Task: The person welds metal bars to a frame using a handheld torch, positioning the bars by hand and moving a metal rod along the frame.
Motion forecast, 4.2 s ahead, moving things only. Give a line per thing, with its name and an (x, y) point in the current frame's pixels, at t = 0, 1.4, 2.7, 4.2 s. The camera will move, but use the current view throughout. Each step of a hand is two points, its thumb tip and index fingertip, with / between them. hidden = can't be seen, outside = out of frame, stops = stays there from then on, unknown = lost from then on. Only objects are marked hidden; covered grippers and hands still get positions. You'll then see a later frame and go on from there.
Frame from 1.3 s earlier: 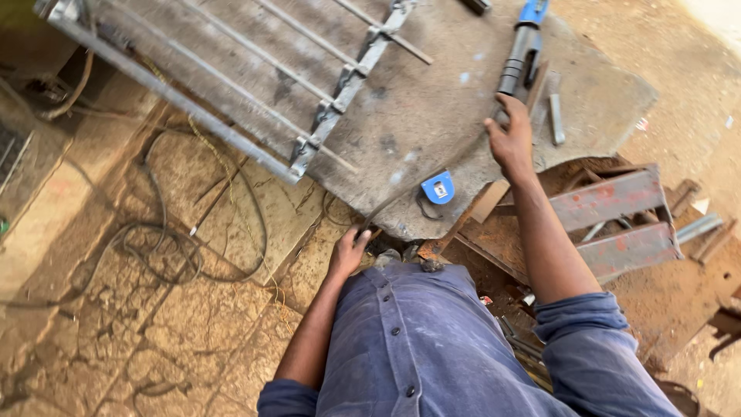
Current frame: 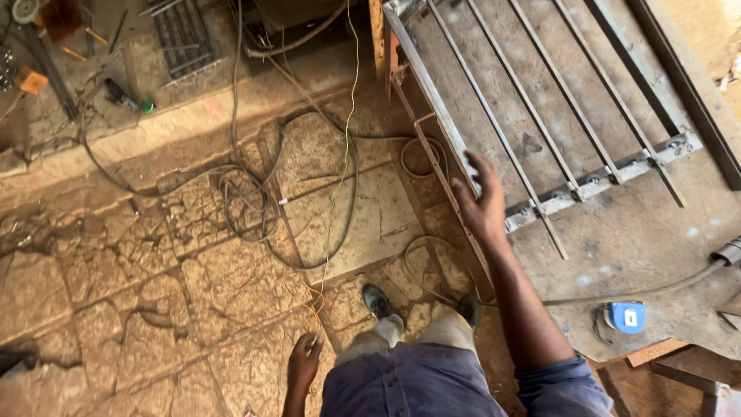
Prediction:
metal grille frame with bars: (538, 98) (538, 98) (493, 77) (570, 40)
left hand: (322, 333)/(314, 327) (283, 161)/(280, 165) (387, 75)/(394, 86) (476, 85)/(480, 59)
right hand: (455, 182)/(468, 151) outside (406, 132)/(418, 125) outside

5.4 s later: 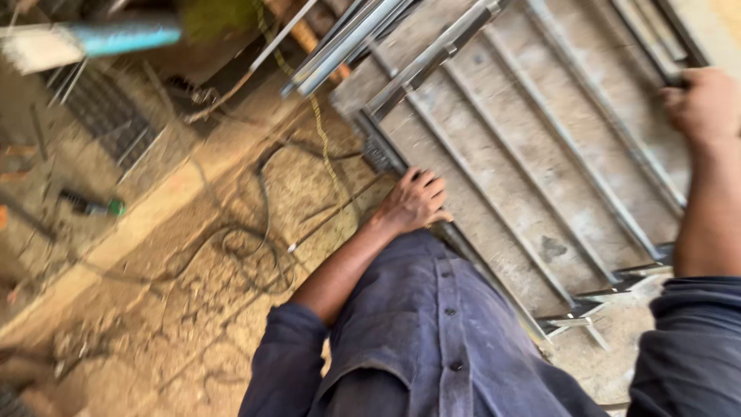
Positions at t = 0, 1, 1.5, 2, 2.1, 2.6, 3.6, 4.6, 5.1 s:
blue and black welding torch: hidden hidden outside outside outside (735, 277) (551, 217) (472, 172) (470, 168)
metal grille frame with bars: (538, 162) (565, 163) (546, 147) stops
thick welding cable: hidden hidden hidden hidden hidden (600, 412) (492, 283) (475, 259) (467, 248)
left hand: (448, 220)/(433, 200) (445, 225)/(428, 201) (444, 221)/(428, 199) (437, 220)/(422, 204) (434, 220)/(419, 204) (433, 224)/(437, 197) (444, 212)/(445, 186) (445, 217)/(443, 191) (443, 215)/(441, 191)
right hand: (664, 91)/(676, 85) outside outside outside outside outside/(740, 332) (556, 239)/(537, 207) (465, 195)/(471, 162) (467, 188)/(464, 162)

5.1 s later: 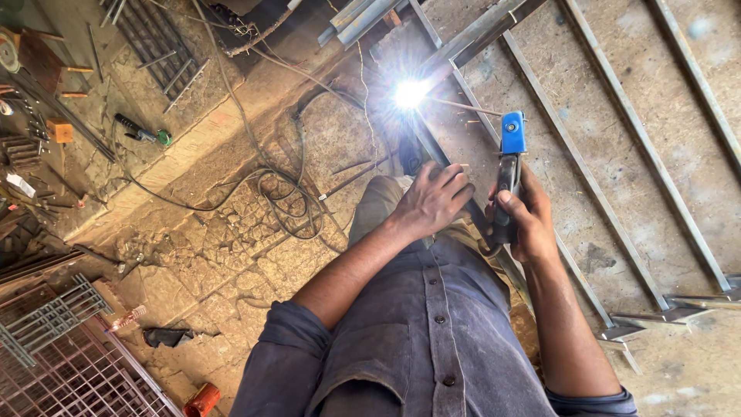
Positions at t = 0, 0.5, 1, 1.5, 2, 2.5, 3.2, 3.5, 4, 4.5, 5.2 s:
blue and black welding torch: (508, 171) (506, 169) (502, 168) (495, 166) (485, 166) (480, 169) (491, 172) (485, 172) (481, 176) (488, 184) (564, 246)
thick welding cable: (486, 251) (481, 250) (466, 248) (460, 240) hidden hidden hidden hidden hidden hidden (479, 284)
left hand: (467, 214)/(471, 189) (468, 208)/(470, 182) (463, 192)/(471, 178) (469, 199)/(471, 178) (460, 194)/(474, 168) (458, 197)/(474, 166) (463, 202)/(471, 185) (459, 203)/(471, 178) (446, 209)/(448, 173) (363, 177)/(353, 147) (353, 169)/(346, 140)
right hand: (501, 194)/(502, 163) (507, 188)/(501, 161) (500, 187)/(498, 162) (470, 202)/(520, 158) (458, 204)/(497, 155) (456, 206)/(495, 156) (464, 205)/(511, 164) (454, 205)/(505, 164) (452, 206)/(503, 169) (455, 208)/(511, 177) (521, 250)/(562, 245)

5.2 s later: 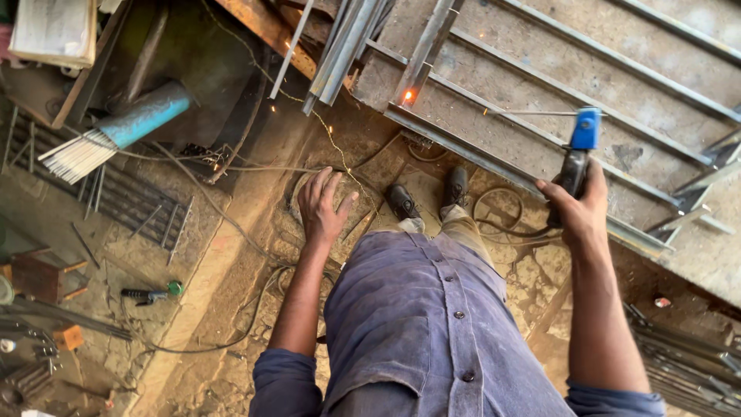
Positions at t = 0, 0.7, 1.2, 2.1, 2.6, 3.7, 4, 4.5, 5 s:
blue and black welding torch: (575, 162) (567, 201) (540, 208) (476, 151) (473, 151) (467, 153) (467, 151) (500, 138) (484, 116)
thick welding cable: (521, 235) (519, 255) (497, 261) hidden hidden hidden hidden hidden (462, 200)
left hand: (357, 196)/(338, 174) (351, 195)/(334, 174) (359, 187)/(343, 165) (359, 190)/(341, 168) (360, 188)/(345, 166) (384, 190)/(371, 164) (403, 191)/(392, 164) (430, 180)/(438, 135) (424, 175)/(435, 131)
right hand: (541, 186)/(574, 163) (563, 225)/(582, 206) (519, 240)/(547, 198) (457, 176)/(497, 144) (452, 177)/(492, 144) (447, 176)/(485, 146) (447, 175)/(485, 145) (479, 161)/(512, 130) (462, 142)/(499, 113)

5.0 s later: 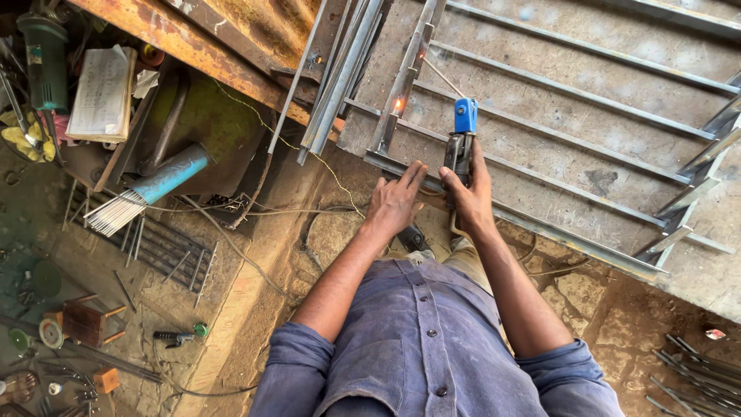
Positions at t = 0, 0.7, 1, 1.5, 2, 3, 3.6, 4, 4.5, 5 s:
blue and black welding torch: (461, 145) (455, 140) (453, 141) (453, 142) (453, 142) (529, 51) (511, 104) (482, 102) stops
thick welding cable: (455, 226) (453, 222) (452, 223) (452, 224) (452, 223) (476, 190) (410, 149) (444, 176) stops
left hand: (418, 207)/(421, 165) (416, 202)/(420, 159) (415, 202)/(419, 158) (415, 202)/(419, 159) (414, 202)/(418, 159) (468, 235)/(475, 242) (362, 178)/(374, 190) (422, 175)/(413, 166) (440, 172)/(428, 161) (441, 172)/(429, 162)
right hand: (443, 173)/(476, 139) (436, 167)/(468, 131) (436, 168)/(467, 133) (435, 167)/(467, 136) (435, 167)/(467, 134) (596, 60)/(537, 50) (495, 125)/(521, 88) (468, 137)/(500, 93) stops

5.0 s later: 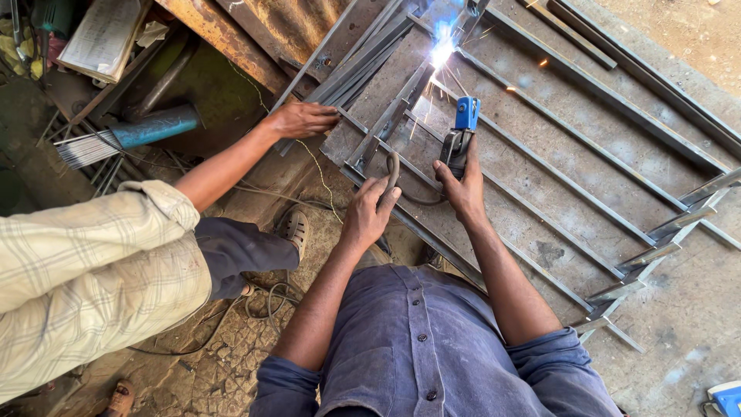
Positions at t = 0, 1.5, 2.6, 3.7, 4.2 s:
blue and black welding torch: (460, 137) (471, 122) (474, 104) stops
left hand: (399, 189)/(394, 177) (394, 189)/(388, 177) (395, 184)/(389, 165) stops
right hand: (437, 165)/(477, 135) (448, 150)/(487, 116) (451, 128)/(494, 99) stops

